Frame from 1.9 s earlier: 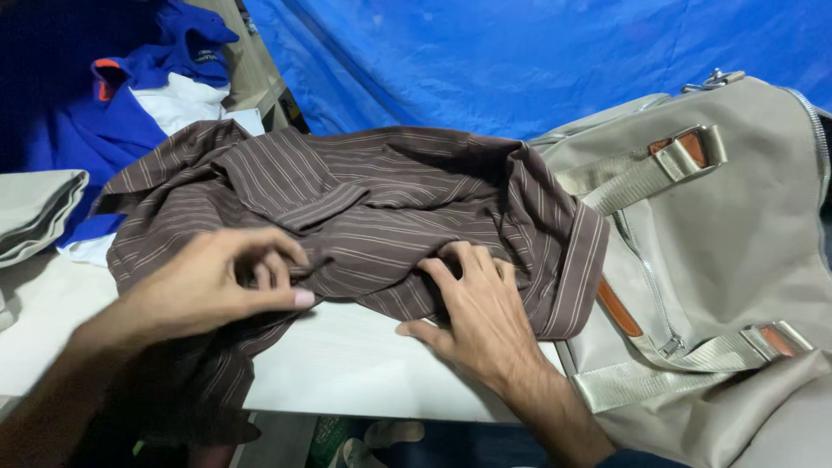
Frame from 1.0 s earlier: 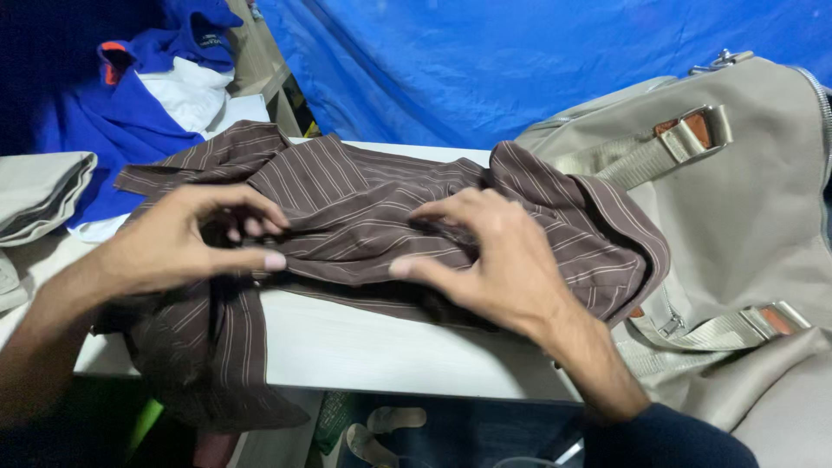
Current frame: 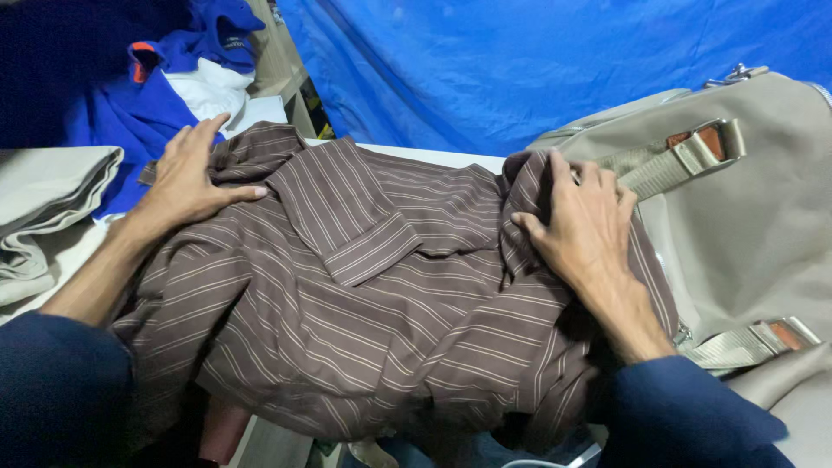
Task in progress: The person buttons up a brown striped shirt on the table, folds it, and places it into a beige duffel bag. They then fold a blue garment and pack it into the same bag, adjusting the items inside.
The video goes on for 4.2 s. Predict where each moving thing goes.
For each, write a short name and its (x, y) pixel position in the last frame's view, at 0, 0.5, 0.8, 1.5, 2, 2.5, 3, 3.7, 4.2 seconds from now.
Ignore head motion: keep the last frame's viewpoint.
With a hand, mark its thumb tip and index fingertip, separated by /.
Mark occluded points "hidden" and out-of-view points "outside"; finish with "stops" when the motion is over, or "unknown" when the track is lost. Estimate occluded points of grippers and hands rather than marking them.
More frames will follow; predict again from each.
brown striped shirt: (390, 279) (400, 263) (393, 282) (395, 276) (388, 271) (389, 307) (401, 295) (404, 303) (400, 289)
left hand: (262, 192)/(224, 111) (227, 147)/(207, 139) (248, 175)/(239, 114) (268, 155)/(249, 108) (194, 96)/(207, 100) (249, 185)/(248, 168) (222, 128)/(214, 116) (259, 143)/(255, 131) (140, 80)/(133, 87)
right hand: (519, 215)/(553, 151) (601, 176)/(617, 137) (544, 191)/(537, 141) (574, 166)/(561, 151) (576, 229)/(550, 207) (527, 309)/(524, 244) (661, 222)/(610, 205) (549, 285)/(525, 254) (681, 246)/(641, 206)

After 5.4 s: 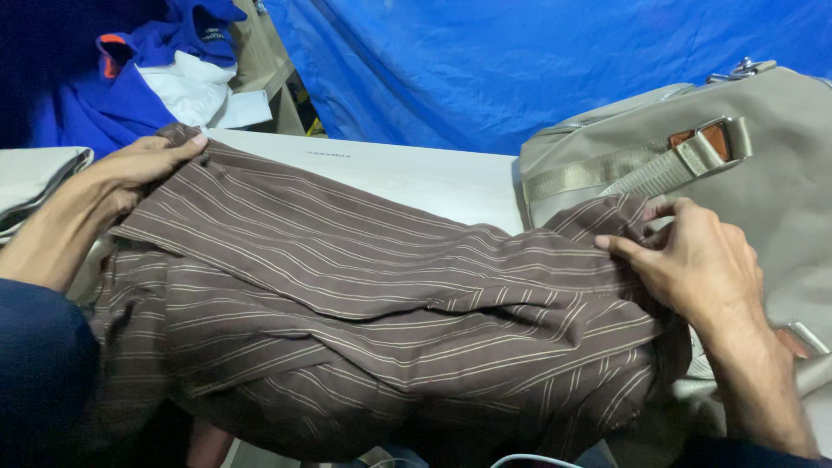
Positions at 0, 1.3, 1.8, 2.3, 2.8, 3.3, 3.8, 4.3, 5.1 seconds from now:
brown striped shirt: (390, 312) (395, 294) (400, 290) (400, 274) (415, 284) (413, 285) (403, 281) stops
left hand: (205, 140)/(207, 165) (322, 230)/(322, 176) (327, 234)/(332, 206) (317, 208)/(327, 200) (222, 153)/(219, 139) (185, 131)/(178, 124) (137, 158)/(146, 177) (282, 348)/(306, 303) (229, 203)/(246, 216)
right hand: (604, 240)/(657, 219) (572, 228)/(603, 188) (445, 257)/(472, 218) (463, 178)/(462, 163) (469, 223)/(473, 210) (478, 232)/(468, 217) (483, 270)/(487, 227) (579, 272)/(562, 245) (551, 258)/(542, 246)

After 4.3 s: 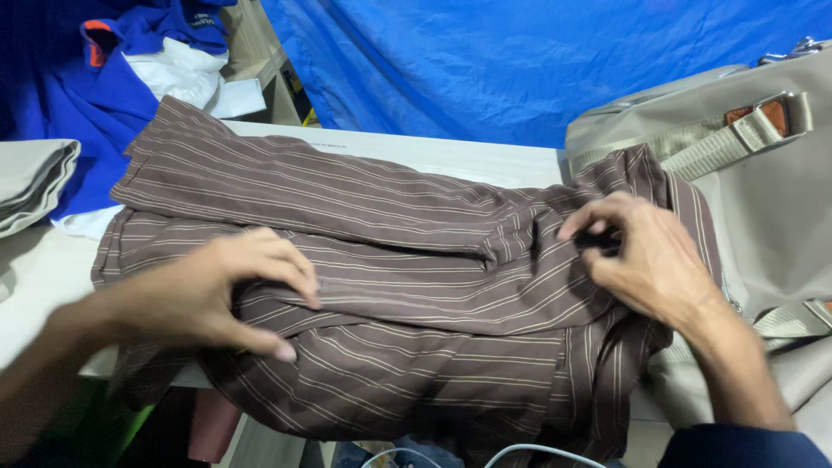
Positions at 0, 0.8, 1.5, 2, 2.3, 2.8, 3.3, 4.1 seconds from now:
brown striped shirt: (410, 279) (408, 274) (406, 271) (401, 271) (403, 277) (400, 275) (378, 256) (378, 251)
left hand: (283, 345)/(306, 298) (221, 196)/(239, 210) (91, 188)/(130, 165) (177, 128)/(161, 100) (242, 198)/(220, 147) (276, 213)/(269, 154) (283, 205)/(274, 162) (203, 237)/(215, 213)
right hand: (580, 259)/(562, 232) (553, 246)/(543, 235) (567, 201)/(572, 204) (509, 165)/(535, 152) (463, 251)/(467, 199) (476, 244)/(515, 198) (450, 230)/(475, 183) (458, 311)/(476, 276)

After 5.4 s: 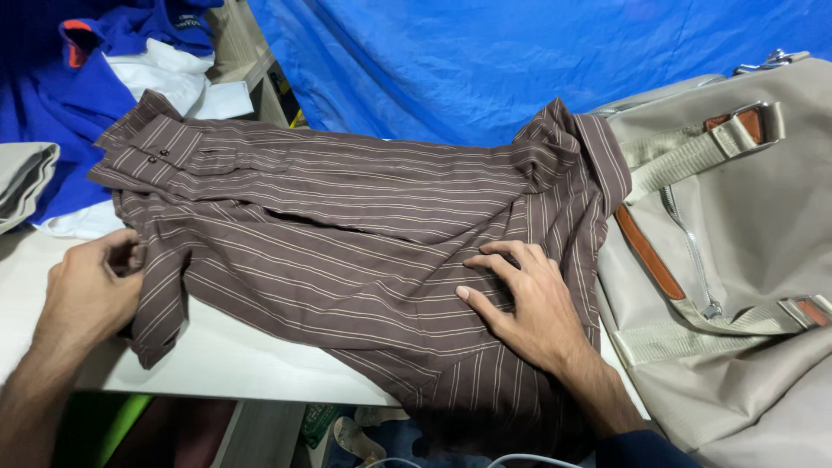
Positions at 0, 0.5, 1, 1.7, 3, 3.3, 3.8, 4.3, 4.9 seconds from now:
brown striped shirt: (377, 254) (362, 251) (359, 249) (362, 253) (362, 247) (361, 247) (369, 245) (372, 242) (380, 226)
left hand: (150, 259)/(133, 238) (87, 248)/(62, 254) (102, 252)/(91, 282) (273, 272)/(265, 232) (357, 382)/(380, 355) (377, 347)/(378, 340) (348, 270)/(352, 265) (307, 309)/(324, 283) (96, 237)/(114, 230)
right hand: (463, 295)/(472, 266) (468, 291)/(476, 261) (464, 285)/(474, 257) (465, 283)/(470, 247) (459, 406)/(467, 342) (444, 409)/(458, 334) (442, 381)/(452, 310) (543, 295)/(538, 285) (537, 258)/(534, 265)

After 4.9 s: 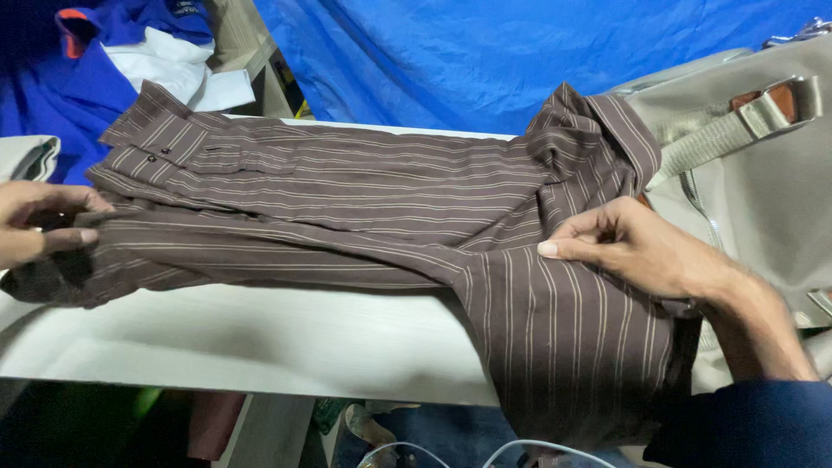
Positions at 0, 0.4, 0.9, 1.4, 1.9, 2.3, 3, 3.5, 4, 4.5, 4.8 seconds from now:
brown striped shirt: (383, 221) (396, 191) (397, 201) (399, 196) (402, 193) (396, 194) (395, 205) (390, 202) (386, 184) stops
left hand: (98, 239)/(116, 231) (129, 90)/(126, 81) (137, 154)/(99, 183) (98, 145)/(91, 152) (331, 205)/(345, 229) (508, 290)/(487, 282) (347, 285)/(368, 249) (230, 331)/(264, 293) (230, 144)/(232, 119) (252, 139)/(233, 101) (262, 176)/(252, 148)
right hand: (547, 251)/(543, 258) (559, 127)/(573, 134) (583, 200)/(647, 178) (569, 249)/(645, 169) (576, 180)/(594, 135) (613, 115)/(605, 95) (487, 183)/(494, 174) (518, 137)/(531, 135) (470, 155)/(487, 131) (454, 202)/(476, 156) (429, 213)/(446, 162)

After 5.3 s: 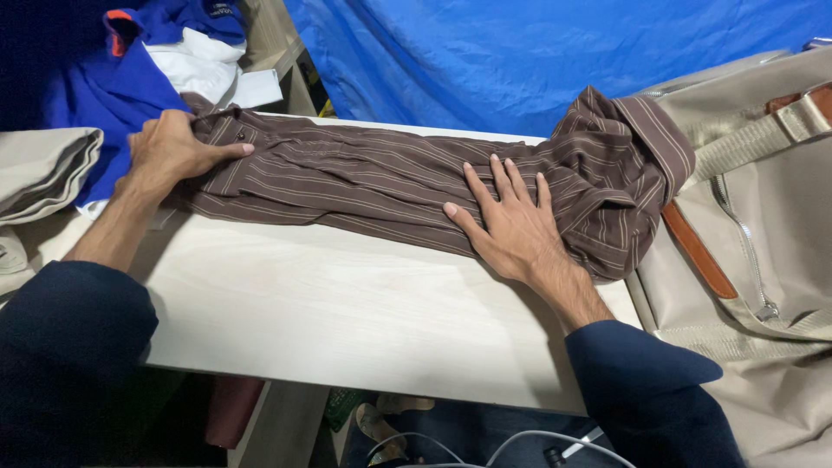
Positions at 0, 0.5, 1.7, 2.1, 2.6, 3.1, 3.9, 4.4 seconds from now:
brown striped shirt: (410, 189) (466, 201) (400, 185) (436, 187) (472, 188) (468, 190) (440, 205) (441, 200)
left hand: (248, 156)/(192, 136) (397, 121)/(395, 79) (268, 124)/(257, 129) (402, 119)/(402, 73) (410, 166)/(391, 159) (412, 182)/(403, 187) (382, 175)/(359, 176) (390, 182)/(382, 185)
right hand: (451, 209)/(469, 167) (469, 136)/(479, 124) (407, 171)/(414, 153) (465, 98)/(468, 103) (512, 189)/(519, 146) (470, 159)/(489, 124) (459, 194)/(494, 159) (590, 208)/(669, 162)

